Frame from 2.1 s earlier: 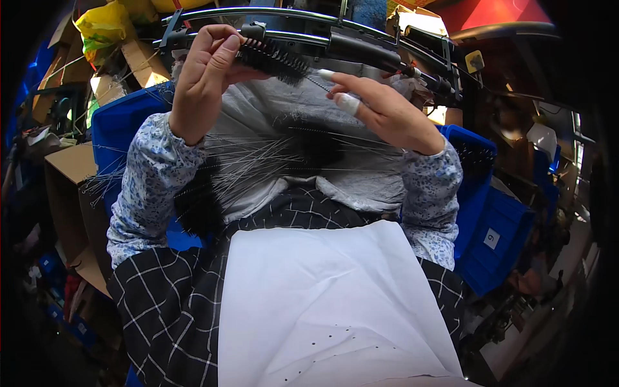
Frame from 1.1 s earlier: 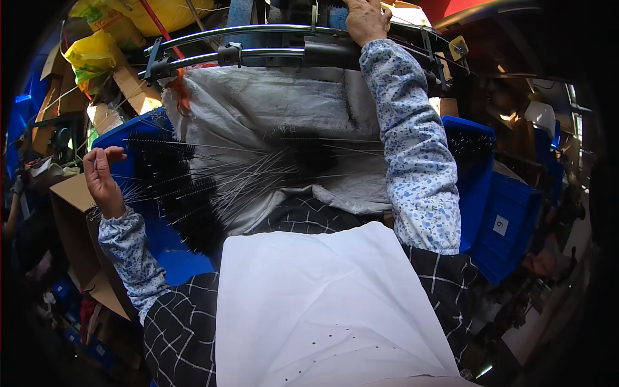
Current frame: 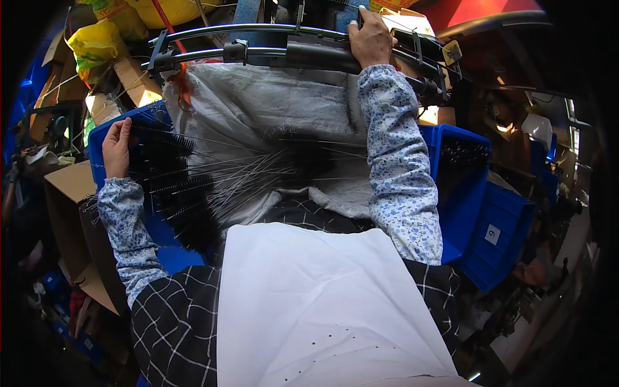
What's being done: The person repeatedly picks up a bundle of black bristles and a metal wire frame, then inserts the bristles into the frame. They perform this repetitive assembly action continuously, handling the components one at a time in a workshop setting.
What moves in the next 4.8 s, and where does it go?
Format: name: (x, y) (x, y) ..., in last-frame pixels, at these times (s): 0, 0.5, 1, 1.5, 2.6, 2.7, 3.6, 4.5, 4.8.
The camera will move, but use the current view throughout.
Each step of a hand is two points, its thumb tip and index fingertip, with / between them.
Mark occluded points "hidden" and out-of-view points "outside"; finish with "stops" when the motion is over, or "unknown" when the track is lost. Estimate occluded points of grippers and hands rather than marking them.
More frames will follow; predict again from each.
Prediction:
black bristle brush with wire handle: (152, 126) (71, 132) (80, 123) (138, 98) (340, 9) (339, 9) (347, 5) (342, 3) (341, 3)
black bristle brush with wire handle: hidden hidden hidden hidden (173, 140) (161, 137) (66, 146) (65, 142) (70, 140)
sliding machine carriage with black sleeve: (321, 52) (282, 54) (322, 54) (351, 57) (340, 57) (340, 57) (339, 57) (282, 53) (326, 54)
left hand: (125, 121)/(130, 124) (40, 147)/(44, 136) (46, 140)/(52, 129) (88, 103)/(97, 88) (151, 131)/(148, 133) (138, 124)/(139, 129) (36, 155)/(37, 145) (33, 156)/(34, 144) (42, 148)/(42, 139)
right hand: (353, 21)/(363, 7) (322, 15)/(332, 1) (356, 22)/(366, 8) (402, 24)/(401, 21) (356, 16)/(353, 8) (357, 16)/(353, 8) (368, 25)/(381, 13) (320, 14)/(331, 1) (357, 24)/(365, 9)

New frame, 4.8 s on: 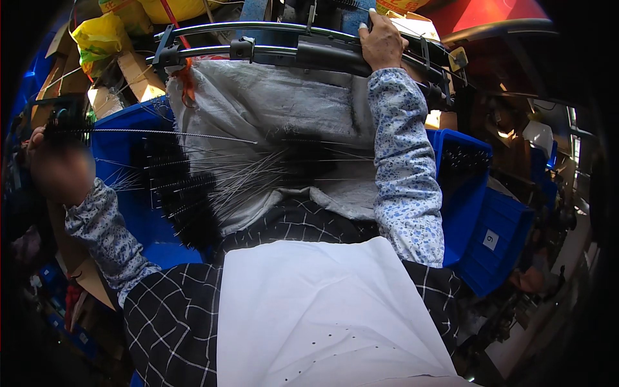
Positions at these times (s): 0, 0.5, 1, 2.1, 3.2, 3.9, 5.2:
black bristle brush with wire handle: (348, 4) (373, 10) hidden hidden hidden hidden hidden
black bristle brush with wire handle: (71, 132) (152, 81) (263, 101) hidden hidden (361, 6) hidden
black bristle brush with wire handle: hidden hidden hidden (157, 174) (86, 186) (107, 157) (353, 11)
sliding machine carriage with black sleeve: (331, 54) (361, 58) (355, 61) (355, 61) (307, 53) (357, 58) (350, 58)
left hand: (43, 139)/(43, 130) (109, 75)/(116, 62) (205, 116)/(211, 107) (120, 180)/(123, 173) (58, 196)/(55, 184) (66, 166)/(70, 149) (143, 164)/(144, 170)
right hand: (363, 25)/(372, 11) (415, 34)/(412, 29) (294, 105)/(288, 93) (372, 15)/(366, 3) (343, 17)/(353, 4) (390, 22)/(396, 15) (369, 19)/(372, 12)

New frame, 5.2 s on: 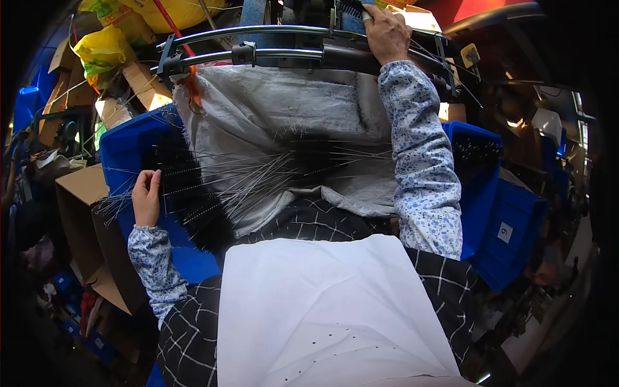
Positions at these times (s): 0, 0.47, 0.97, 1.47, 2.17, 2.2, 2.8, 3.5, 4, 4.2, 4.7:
black bristle brush with wire handle: (351, 8) (355, 9) (348, 7) (357, 6) hidden hidden hidden (368, 81) hidden hidden hidden
black bristle brush with wire handle: (178, 172) (105, 178) (97, 187) (105, 178) (89, 195) (89, 194) (94, 184) (207, 115) (360, 18) (357, 10) (354, 7)
pile of black wire-handled brushes: (192, 197) (192, 197) (192, 197) (192, 197) (192, 197) (192, 197) (192, 197) (192, 197) (188, 184) (186, 179) (184, 153)
sliding machine carriage with black sleeve: (351, 56) (351, 56) (351, 56) (355, 57) (322, 53) (320, 52) (324, 53) (361, 58) stops
left hand: (155, 170)/(156, 176) (77, 189)/(80, 180) (68, 202)/(73, 194) (77, 188)/(79, 181) (61, 213)/(62, 201) (61, 213)/(62, 201) (66, 201)/(67, 190) (157, 108)/(168, 97) (239, 222)/(243, 191) (231, 207)/(243, 177) (215, 188)/(221, 154)
right hand: (368, 15)/(371, 8) (370, 15)/(371, 10) (370, 12)/(365, 4) (381, 27)/(392, 13) (356, 19)/(365, 3) (353, 18)/(362, 3) (356, 19)/(365, 4) (421, 85)/(412, 72) (373, 27)/(378, 17) (373, 16)/(374, 11) (370, 11)/outside

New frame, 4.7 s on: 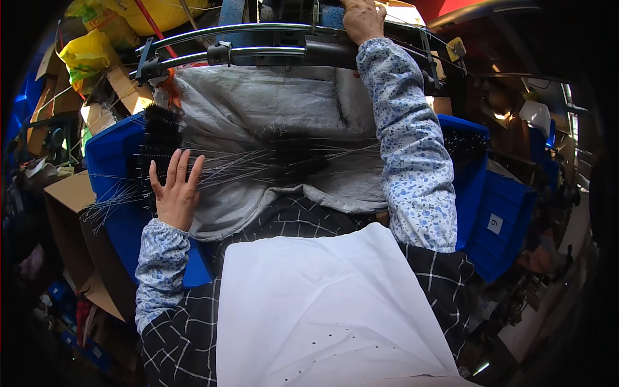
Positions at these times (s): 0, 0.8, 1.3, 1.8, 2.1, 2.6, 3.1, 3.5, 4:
black bristle brush with wire handle: hidden (125, 202) (41, 283) (96, 205) (139, 153) (242, 140) (333, 7) hidden hidden
black bristle brush with wire handle: hidden hidden hidden hidden hidden hidden (162, 162) (92, 191) (45, 231)
sliding machine carriage with black sleeve: (336, 51) (310, 48) (268, 51) (332, 52) (353, 52) (336, 52) (336, 52) (336, 52) (329, 52)
left hand: (196, 192)/(201, 157) (98, 210)/(101, 207) (27, 265)/(24, 266) (62, 217)/(64, 205) (94, 162)/(99, 150) (199, 141)/(204, 132) (139, 160)/(140, 163) (57, 204)/(61, 189) (32, 222)/(30, 231)
right hand: (348, 5)/outside (341, 15)/(351, 0) (306, 8)/outside (359, 17)/(367, 7) (393, 18)/(394, 11) (276, 128)/(273, 119) (349, 12)/(350, 6) (354, 6)/outside (359, 20)/(368, 8)

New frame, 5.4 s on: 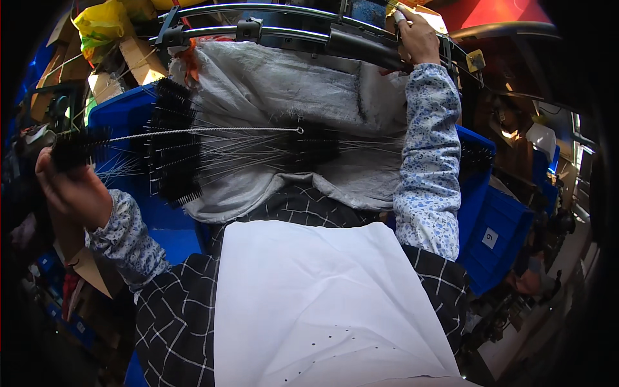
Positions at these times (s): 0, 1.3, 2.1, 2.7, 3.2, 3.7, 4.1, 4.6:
black bristle brush with wire handle: (82, 146) outside (370, 1) hidden hidden (386, 4) hidden hidden
black bristle brush with wire handle: hidden (177, 149) (71, 149) (70, 165) (84, 149) (158, 84) (276, 97) outside
sliding machine carriage with black sleeve: (365, 46) (359, 46) (359, 48) (321, 39) (324, 40) (372, 53) (363, 46) (363, 46)
left hand: (53, 156)/(49, 148) (159, 150)/(154, 152) (46, 170)/(44, 159) (42, 186)/(40, 172) (68, 164)/(60, 152) (107, 92)/(115, 74) (232, 92)/(238, 83) (159, 164)/(154, 167)
right hand: (397, 15)/(402, 9) (377, 7)/outside (391, 20)/(405, 7) (361, 6)/outside (364, 8)/outside (424, 25)/(424, 20) (310, 106)/(302, 93) (379, 7)/(380, 2)

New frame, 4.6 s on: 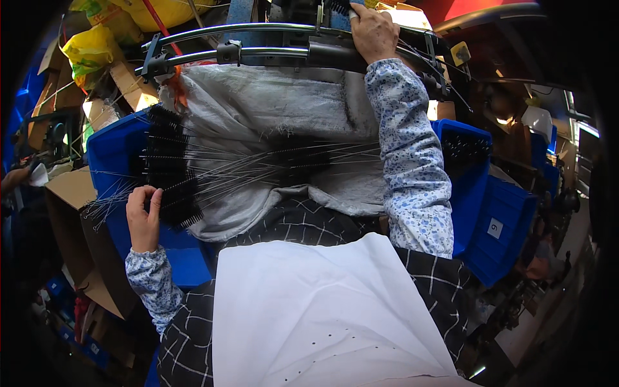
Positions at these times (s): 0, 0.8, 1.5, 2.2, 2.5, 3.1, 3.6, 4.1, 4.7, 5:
black bristle brush with wire handle: (177, 189) (80, 206) (74, 213) (77, 209) (96, 179) (259, 122) (336, 6) (332, 2) outside hidden
black bristle brush with wire handle: hidden hidden hidden hidden hidden hidden (177, 198) (153, 197) (48, 263) (66, 238)
sliding machine carriage with black sleeve: (339, 53) (339, 53) (319, 52) (293, 52) (345, 52) (341, 55) (341, 55) (341, 55) (318, 51) (299, 49)
left hand: (158, 191)/(154, 194) (51, 228)/(53, 214) (57, 216)/(46, 225) (61, 211)/(44, 220) (69, 193)/(62, 185) (215, 120)/(221, 117) (157, 203)/(154, 204) (121, 203)/(124, 204) (36, 249)/(32, 256) (50, 231)/(46, 231)
right hand: (355, 11)/(355, 6) (355, 5)/outside (351, 16)/(359, 2) (329, 11)/outside (375, 12)/(380, 8) (301, 125)/(294, 113) (353, 11)/(355, 5) (359, 10)/outside (350, 16)/(359, 2) (334, 11)/outside

